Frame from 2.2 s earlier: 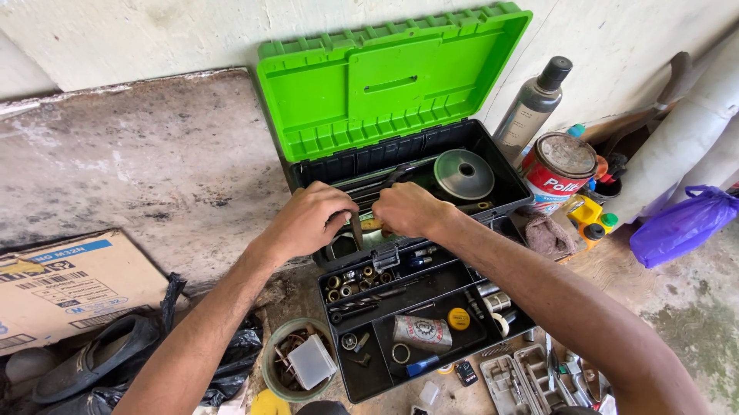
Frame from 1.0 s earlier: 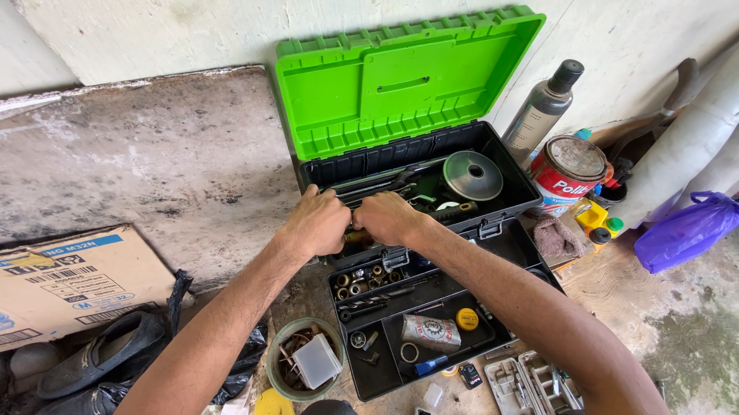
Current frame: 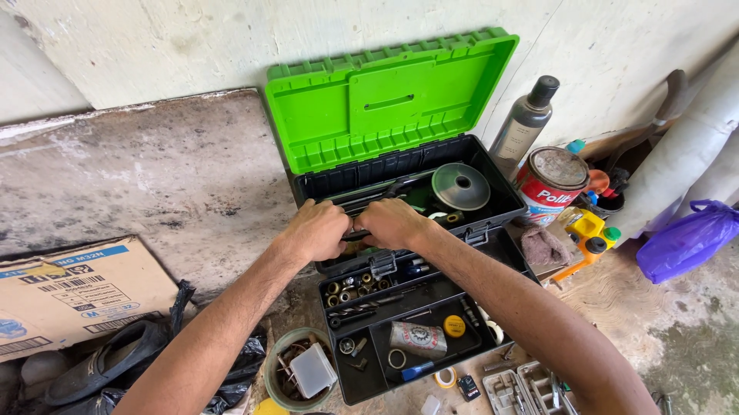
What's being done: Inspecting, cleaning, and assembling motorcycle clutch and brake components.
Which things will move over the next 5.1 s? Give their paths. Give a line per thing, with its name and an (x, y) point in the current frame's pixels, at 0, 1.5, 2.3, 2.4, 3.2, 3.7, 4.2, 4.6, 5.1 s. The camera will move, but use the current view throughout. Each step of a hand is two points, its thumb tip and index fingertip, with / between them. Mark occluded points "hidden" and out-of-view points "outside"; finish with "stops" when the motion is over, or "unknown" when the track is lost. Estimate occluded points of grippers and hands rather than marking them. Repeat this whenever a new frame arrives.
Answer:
brown-handled tool: (352, 247) (329, 264) stops
left hand: (337, 248)/(334, 240) (413, 314)/(407, 302) outside outside outside outside outside outside/(563, 412) outside/(544, 408)
right hand: (366, 247)/(360, 233) (481, 286)/(475, 267) outside outside outside outside outside outside outside

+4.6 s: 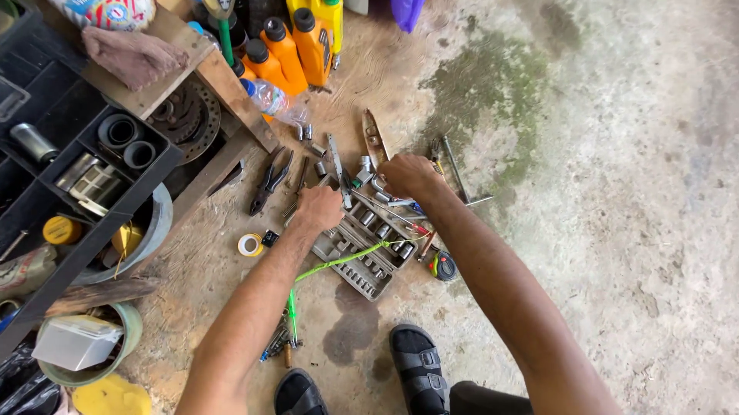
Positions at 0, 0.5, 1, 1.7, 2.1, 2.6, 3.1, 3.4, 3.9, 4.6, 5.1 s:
dark brake pad: (346, 181) (346, 181) (346, 181) hidden hidden (329, 195) (275, 178) (244, 171) (227, 173) (256, 177) (261, 168)
pinkish-brown rag: (133, 55) (133, 55) (133, 55) (133, 55) (133, 55) (133, 55) (133, 55) (133, 55) (127, 65) (256, 98) (374, 134)
left hand: (339, 214)/(332, 207) (357, 205)/(339, 210) (348, 206)/(339, 209) (344, 209)/(334, 212) (334, 213)/(323, 213) (332, 208)/(322, 190) (277, 196)/(270, 199) (248, 190)/(244, 196) (234, 190)/(232, 193) (257, 201)/(256, 181) (302, 223)/(266, 136)
right hand: (387, 192)/(381, 176) (383, 213)/(379, 197) (377, 209)/(379, 200) (364, 194)/(367, 194) (366, 192)/(369, 195) (347, 188)/(344, 190) (278, 154)/(266, 145) (181, 129)/(144, 98) (155, 96)/(118, 64) (249, 81)/(242, 25) (416, 155)/(411, 65)

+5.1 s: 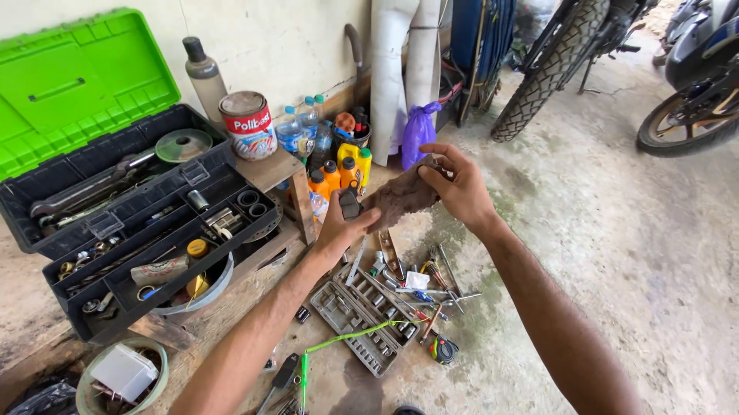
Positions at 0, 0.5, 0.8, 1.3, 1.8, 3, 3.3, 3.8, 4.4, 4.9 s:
dark brake pad: (349, 205) (382, 235) (348, 243) (361, 247) (355, 250) (339, 272) (345, 276) (352, 284) (315, 277) (308, 271)
pinkish-brown rag: (403, 195) (427, 228) (407, 248) (389, 250) (387, 248) (357, 251) (356, 250) (362, 246) (330, 244) (332, 250)
left hand: (374, 213)/(355, 190) (404, 250)/(383, 222) (390, 267)/(350, 230) (395, 270)/(359, 235) (391, 269)/(351, 235) (348, 274)/(349, 268) (352, 286)/(346, 271) (364, 292)/(361, 274) (325, 286)/(322, 270) (317, 279)/(313, 266)
right hand: (422, 171)/(421, 149) (460, 200)/(449, 183) (450, 232)/(446, 213) (405, 265)/(408, 238) (395, 276)/(402, 231) (351, 252)/(351, 242) (348, 252)/(355, 247) (342, 256)/(350, 246) (317, 251)/(322, 240) (319, 258)/(322, 242)

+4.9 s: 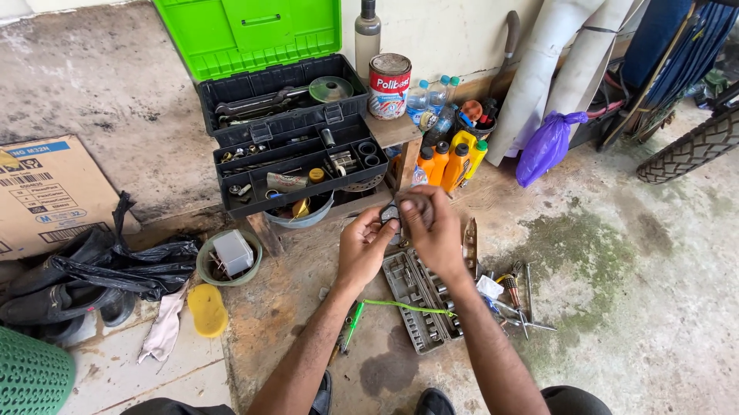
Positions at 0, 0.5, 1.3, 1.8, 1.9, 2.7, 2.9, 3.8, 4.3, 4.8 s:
dark brake pad: (390, 214) (367, 199) (389, 205) (386, 200) (385, 200) (404, 206) (410, 216) (382, 218) (396, 234) (394, 226)
pinkish-brown rag: (416, 209) (394, 224) (423, 215) (401, 228) (399, 233) (413, 228) (439, 212) (391, 242) (411, 234) (399, 243)
left hand: (396, 224)/(396, 212) (371, 208)/(369, 197) (386, 209)/(371, 201) (380, 207)/(368, 206) (379, 205)/(368, 205) (385, 211)/(389, 215) (391, 213)/(392, 219) (347, 197)/(400, 183) (389, 206)/(418, 193) (377, 209)/(415, 198)
right hand: (405, 205)/(413, 192) (385, 225)/(391, 211) (420, 204)/(416, 199) (389, 226)/(401, 215) (384, 229)/(396, 218) (404, 222)/(412, 209) (427, 206)/(437, 198) (377, 239)/(385, 228) (404, 223)/(412, 216) (393, 235)/(400, 225)

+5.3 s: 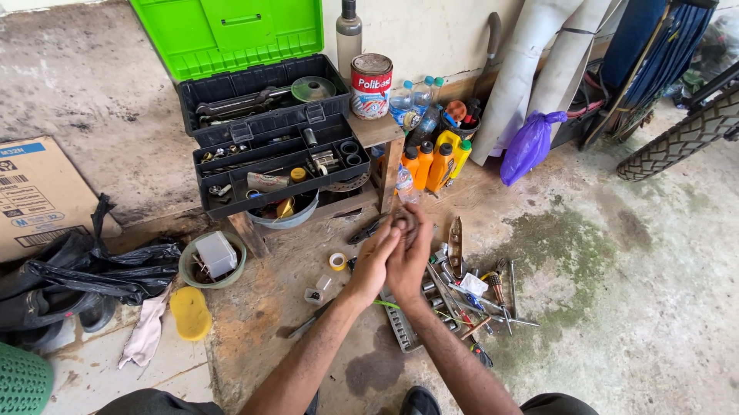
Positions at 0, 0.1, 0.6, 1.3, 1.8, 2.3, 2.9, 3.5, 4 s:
dark brake pad: (367, 219) (365, 217) (353, 210) (411, 215) (450, 219) (519, 246) (473, 237) (429, 244) (397, 241)
pinkish-brown rag: (404, 222) (390, 228) (350, 236) (410, 243) (455, 248) (555, 262) (498, 251) (460, 240) (425, 230)
left hand: (395, 233)/(402, 212) (380, 224)/(386, 202) (327, 198)/(356, 176) (394, 213)/(410, 195) (421, 198)/(451, 184) (510, 253)/(516, 239) (473, 249)/(476, 239) (428, 252)/(426, 234) (400, 247)/(398, 230)
right hand: (398, 226)/(408, 206) (383, 234)/(393, 206) (352, 252)/(351, 222) (407, 234)/(411, 210) (448, 259)/(461, 231) (545, 256)/(548, 240) (485, 247)/(492, 228) (446, 238)/(443, 225) (411, 232)/(407, 221)

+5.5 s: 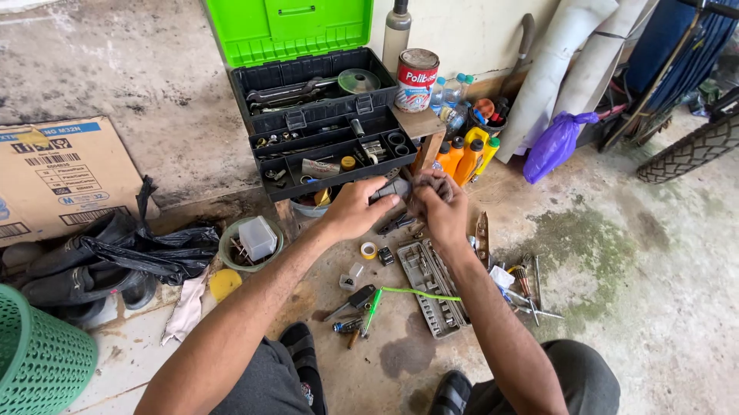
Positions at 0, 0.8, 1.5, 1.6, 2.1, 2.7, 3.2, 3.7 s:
dark brake pad: (394, 189) hidden hidden hidden hidden hidden (372, 106) (366, 97)
pinkish-brown rag: (431, 190) (438, 178) (412, 192) (411, 190) (429, 140) (417, 109) (411, 102) hidden
left hand: (396, 201)/(394, 194) (379, 174)/(396, 156) (381, 192)/(396, 180) (381, 189)/(395, 178) (384, 141)/(394, 128) (358, 126)/(361, 113) (365, 113)/(367, 99) (359, 104)/(357, 94)
right hand: (420, 187)/(419, 174) (428, 163)/(423, 161) (408, 200)/(408, 186) (409, 196)/(408, 182) (422, 131)/(419, 132) (414, 115)/(412, 99) (414, 113)/(404, 89) (369, 104)/(366, 90)

